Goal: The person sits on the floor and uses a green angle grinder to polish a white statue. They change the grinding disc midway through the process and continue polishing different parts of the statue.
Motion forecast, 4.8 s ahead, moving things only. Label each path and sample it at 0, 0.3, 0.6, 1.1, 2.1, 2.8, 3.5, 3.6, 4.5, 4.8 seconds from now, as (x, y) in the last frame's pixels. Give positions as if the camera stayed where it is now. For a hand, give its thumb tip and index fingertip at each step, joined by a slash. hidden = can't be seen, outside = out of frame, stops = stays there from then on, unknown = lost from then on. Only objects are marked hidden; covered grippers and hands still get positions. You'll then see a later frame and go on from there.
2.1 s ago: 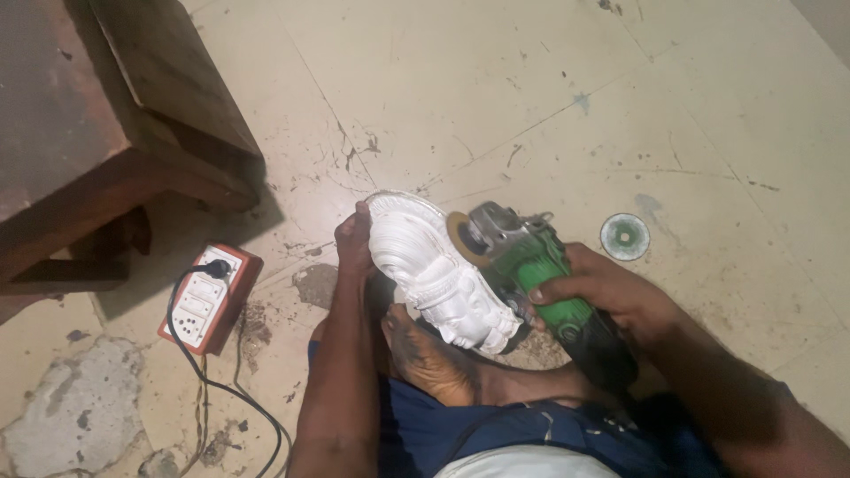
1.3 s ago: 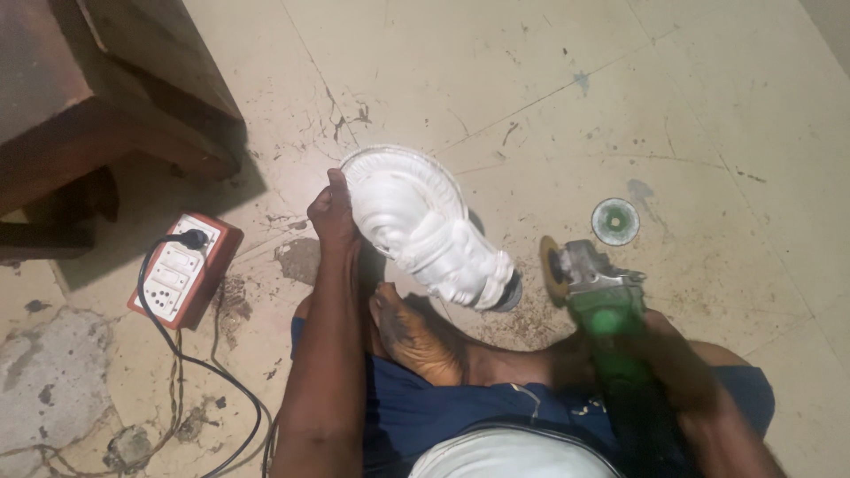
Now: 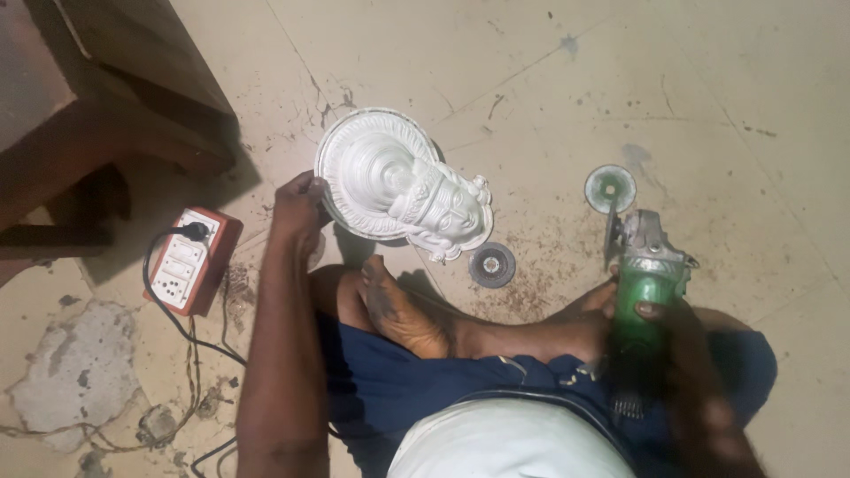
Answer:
white statue face: (402, 185) (403, 192) (409, 196) (408, 192) (449, 195) (450, 220) (460, 206) (459, 207) (462, 198) (464, 200)
green angle grinder: (645, 299) (643, 305) (651, 309) (643, 307) (659, 304) (626, 314) (583, 262) (590, 241) (582, 259) (590, 319)
left hand: (319, 181)/(329, 176) (328, 193)/(325, 185) (324, 194)/(320, 190) (320, 187)/(318, 182) (384, 143)/(394, 132) (385, 224)/(396, 204) (396, 224)/(403, 181) (393, 224)/(402, 182) (399, 221)/(403, 177) (404, 223)/(408, 181)
right hand: (647, 308)/(623, 276) (639, 315)/(613, 284) (649, 320)/(621, 281) (644, 319)/(617, 300) (660, 317)/(626, 275) (618, 320)/(596, 317) (564, 273)/(567, 252) (569, 247)/(574, 232) (570, 262)/(561, 250) (575, 332)/(568, 316)

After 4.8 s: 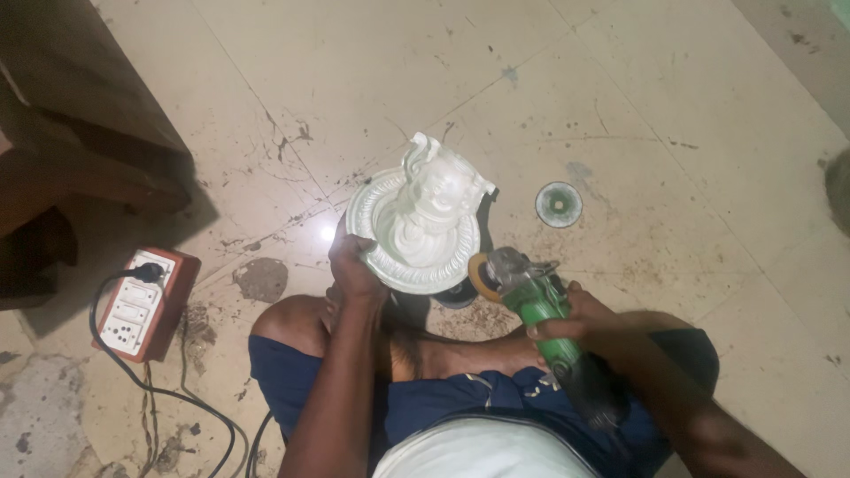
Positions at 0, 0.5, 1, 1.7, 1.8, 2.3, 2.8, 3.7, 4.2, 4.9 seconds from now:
white statue face: (422, 216) (418, 209) (420, 206) (421, 209) (421, 209) (430, 210) (421, 209) (410, 209) (396, 219) (399, 210)
green angle grinder: (547, 323) (542, 258) (517, 319) (531, 317) (542, 316) (542, 320) (556, 305) (548, 295) (535, 273) (536, 289)
left hand: (366, 242)/(367, 201) (361, 237)/(361, 210) (379, 237)/(366, 191) (383, 243)/(363, 198) (385, 242)/(364, 198) (399, 244)/(373, 196) (384, 236)/(356, 196) (363, 236)/(343, 194) (335, 240)/(337, 197) (340, 236)/(337, 196)
right hand: (534, 336)/(528, 322) (528, 267)/(526, 253) (504, 351)/(507, 308) (524, 353)/(529, 322) (529, 350)/(528, 314) (530, 355)/(528, 316) (543, 344)/(543, 315) (535, 328)/(532, 293) (522, 303)/(525, 268) (533, 318)/(522, 286)

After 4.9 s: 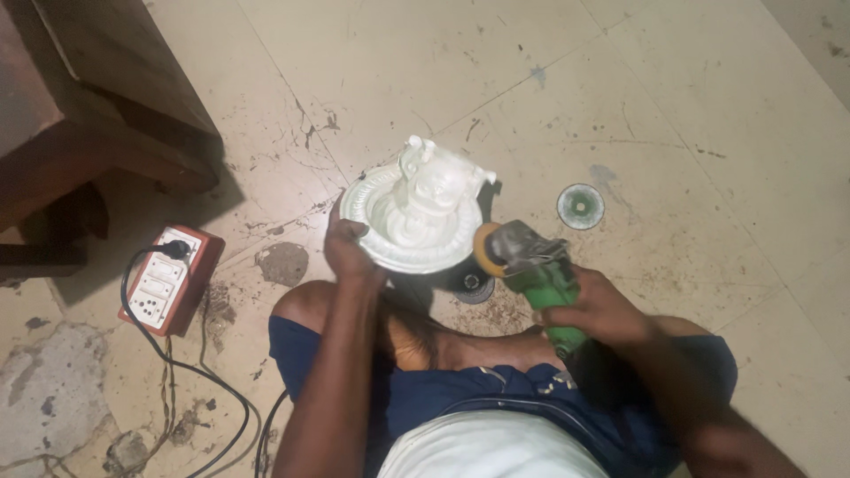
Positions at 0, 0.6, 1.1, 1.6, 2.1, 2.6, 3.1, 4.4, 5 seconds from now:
white statue face: (420, 206) (492, 179) (467, 187) (438, 193) (435, 191) (428, 196) (436, 203) stops
green angle grinder: (551, 292) (637, 302) (607, 297) (561, 277) (546, 283) (531, 284) (548, 282) (489, 273) (565, 258)
left hand: (362, 227)/(360, 188) (463, 229)/(446, 206) (442, 201)/(431, 186) (421, 209)/(396, 187) (422, 211)/(389, 196) (438, 233)/(416, 216) (409, 230)/(442, 233) (435, 240)/(457, 236) (429, 239)/(443, 241)
right hand: (548, 319)/(537, 288) (626, 322)/(614, 312) (595, 307)/(588, 289) (547, 290)/(542, 269) (534, 304)/(534, 279) (516, 302)/(515, 274) (537, 296)/(535, 274) (474, 289)/(501, 245) (546, 278)/(571, 240)

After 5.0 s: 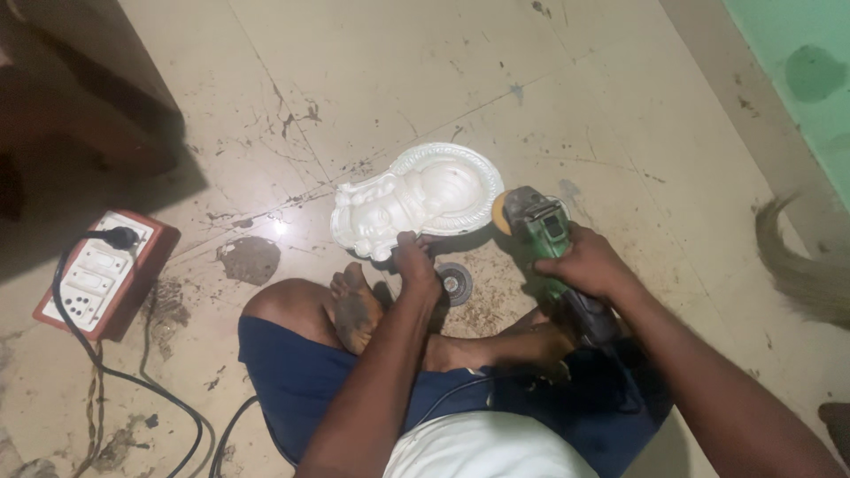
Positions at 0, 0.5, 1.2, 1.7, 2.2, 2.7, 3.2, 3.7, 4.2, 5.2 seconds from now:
white statue face: (417, 199) (416, 196) (421, 187) (422, 188) (431, 187) (429, 189) (447, 183) (469, 174) (518, 174) (464, 174)
green angle grinder: (552, 248) (554, 241) (539, 260) (541, 262) (557, 248) (559, 238) (596, 257) (588, 252) (580, 264) (583, 259)
left hand: (410, 231)/(423, 234) (404, 231)/(419, 233) (442, 215)/(437, 214) (437, 215)/(429, 217) (422, 212)/(416, 205) (407, 210)/(395, 211) (429, 214)/(405, 188) (454, 233)/(476, 212) (459, 93)/(458, 90) (393, 116)/(393, 102)
right hand: (538, 267)/(555, 233) (541, 259)/(551, 228) (530, 281)/(532, 246) (533, 284)/(535, 251) (546, 267)/(546, 243) (543, 246)/(540, 237) (596, 254)/(578, 247) (586, 249)/(564, 256) (577, 259)/(554, 266) (581, 260)/(564, 256)

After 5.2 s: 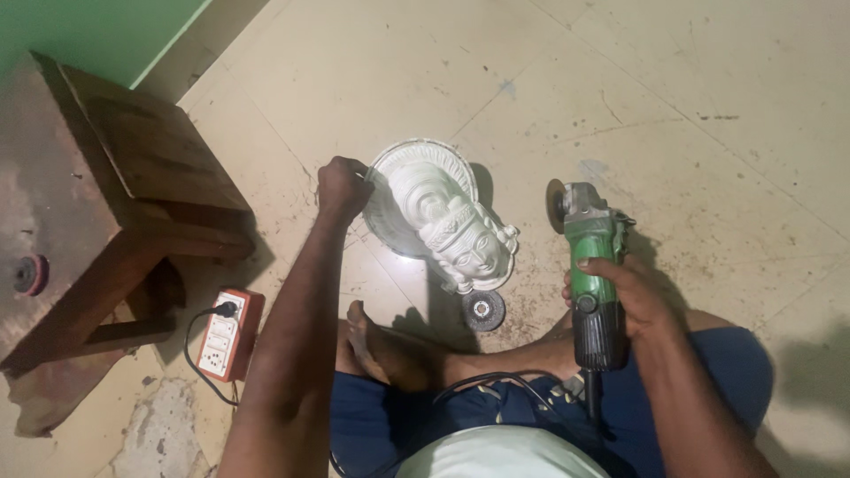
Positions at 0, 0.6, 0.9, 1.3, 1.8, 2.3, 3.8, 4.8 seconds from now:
white statue face: (438, 212) (438, 214) (442, 214) (440, 215) (444, 221) (443, 223) (443, 231) (443, 231)
left hand: (370, 184)/(368, 173) (364, 174)/(370, 175) (364, 184)/(374, 179) (363, 184)/(372, 180) (371, 183)/(372, 179) (375, 170)/(382, 189) (611, 355)/(597, 334) (607, 354)/(587, 336)
right hand: (583, 266)/(576, 262) (579, 270)/(572, 265) (579, 272)/(573, 262) (579, 268)/(572, 261) (588, 266)/(578, 261) (585, 265)/(577, 256) (659, 240)/(571, 239) (643, 249)/(575, 236)

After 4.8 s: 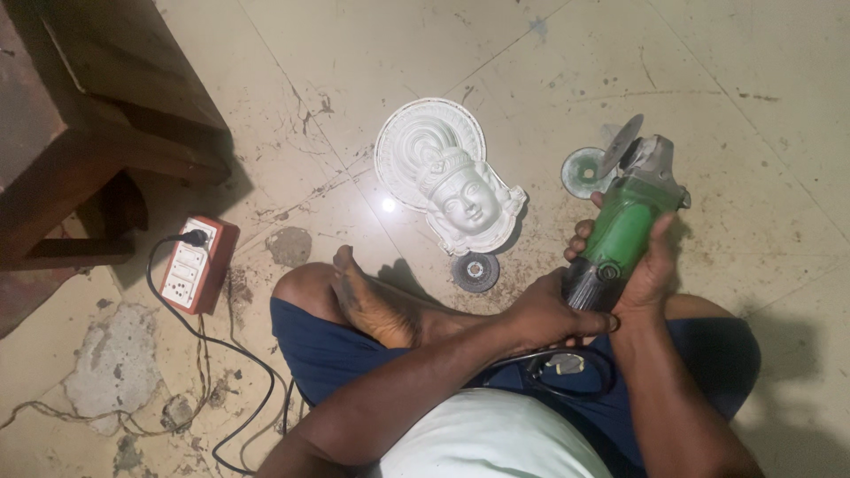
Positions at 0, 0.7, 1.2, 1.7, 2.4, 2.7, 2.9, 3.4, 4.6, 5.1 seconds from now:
green angle grinder: (622, 231) (612, 226) (628, 232) (632, 233) (627, 227) (633, 227) (634, 218) (630, 214) (630, 222) (629, 223)
left hand: (613, 326)/(591, 304) (602, 313)/(554, 270) (600, 328)/(585, 281) (617, 333)/(575, 279) (607, 333)/(602, 288) (615, 333)/(578, 274) (619, 330)/(577, 270) (626, 330)/(577, 282) stops
right hand: (675, 217)/(594, 196) (642, 210)/(588, 201) (702, 224)/(598, 211) (719, 221)/(606, 211) (711, 203)/(595, 196) (710, 212)/(604, 204) (703, 206)/(627, 197) (705, 203)/(616, 204) (707, 197)/(600, 206) (708, 196)/(603, 203)

